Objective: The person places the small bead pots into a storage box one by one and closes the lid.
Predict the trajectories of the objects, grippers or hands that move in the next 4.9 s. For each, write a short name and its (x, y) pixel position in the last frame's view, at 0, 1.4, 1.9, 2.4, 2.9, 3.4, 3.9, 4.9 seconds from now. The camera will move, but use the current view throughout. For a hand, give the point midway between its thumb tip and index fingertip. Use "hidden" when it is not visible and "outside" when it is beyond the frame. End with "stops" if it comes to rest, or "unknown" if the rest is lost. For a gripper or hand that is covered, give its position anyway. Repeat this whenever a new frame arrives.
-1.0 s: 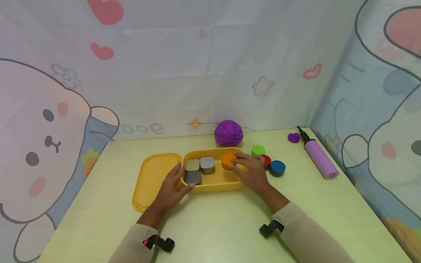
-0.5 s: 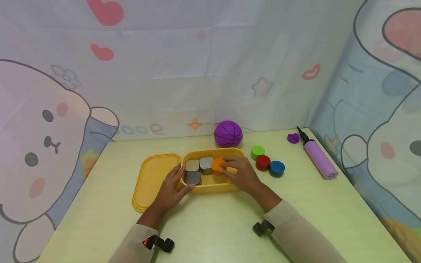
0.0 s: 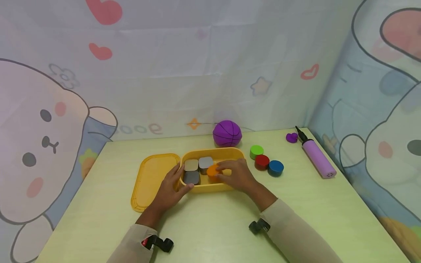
right hand: (214, 171) (215, 174) (214, 174) (216, 169) (225, 160) (240, 159) (256, 159) (269, 160)

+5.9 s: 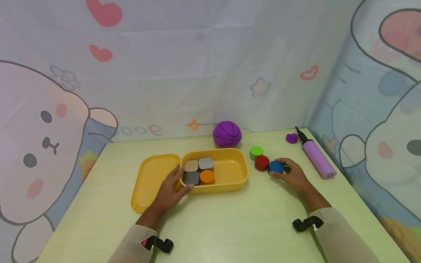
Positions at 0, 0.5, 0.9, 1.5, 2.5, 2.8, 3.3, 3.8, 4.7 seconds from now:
blue-lidded bead pot: (276, 168) (278, 165) (281, 161) (277, 159) (256, 154) (247, 155) (234, 157) (225, 159) (224, 164)
right hand: (268, 164) (270, 160) (275, 155) (271, 156) (252, 151) (244, 152) (232, 154) (223, 157) (221, 163)

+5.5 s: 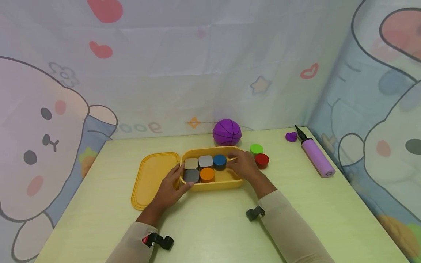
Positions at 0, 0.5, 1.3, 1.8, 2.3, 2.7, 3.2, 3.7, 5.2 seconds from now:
red-lidded bead pot: (262, 161) (262, 161) (262, 161) (262, 161) (261, 161) (261, 161) (262, 161) (262, 160) (254, 152)
right hand: (224, 158) (227, 153) (248, 150) (255, 153) (258, 155) (257, 157) (257, 157) (258, 158) (250, 151)

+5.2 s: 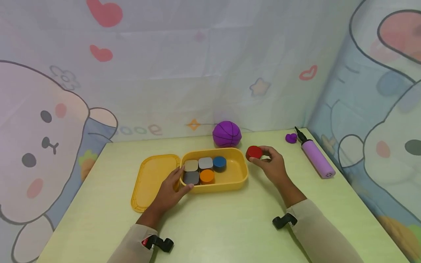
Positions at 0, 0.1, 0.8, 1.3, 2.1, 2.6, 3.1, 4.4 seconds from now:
red-lidded bead pot: (254, 153) (250, 154) (232, 163) (225, 170) (223, 173) stops
right hand: (250, 152) (247, 152) (229, 162) (223, 168) stops

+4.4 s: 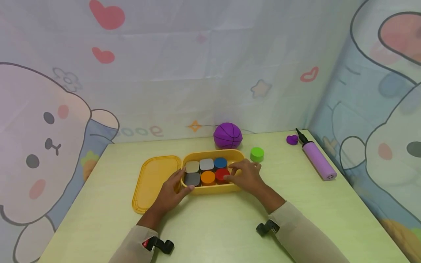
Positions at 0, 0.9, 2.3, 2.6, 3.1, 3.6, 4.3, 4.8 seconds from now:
green-lidded bead pot: (257, 154) (257, 154) (258, 155) (258, 154) (255, 151) (252, 150) (243, 154) (237, 161)
right hand: (224, 170) (250, 152) (252, 153) (252, 153) (250, 150) (250, 150) (240, 154) (234, 160)

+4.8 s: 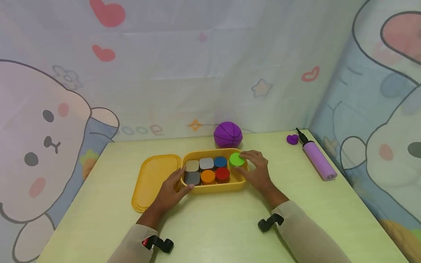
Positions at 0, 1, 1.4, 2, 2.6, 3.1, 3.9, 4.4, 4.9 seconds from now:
right hand: (234, 159) (232, 163) (232, 164) (233, 164) (232, 162) (220, 165) (187, 197) (182, 202) (174, 202)

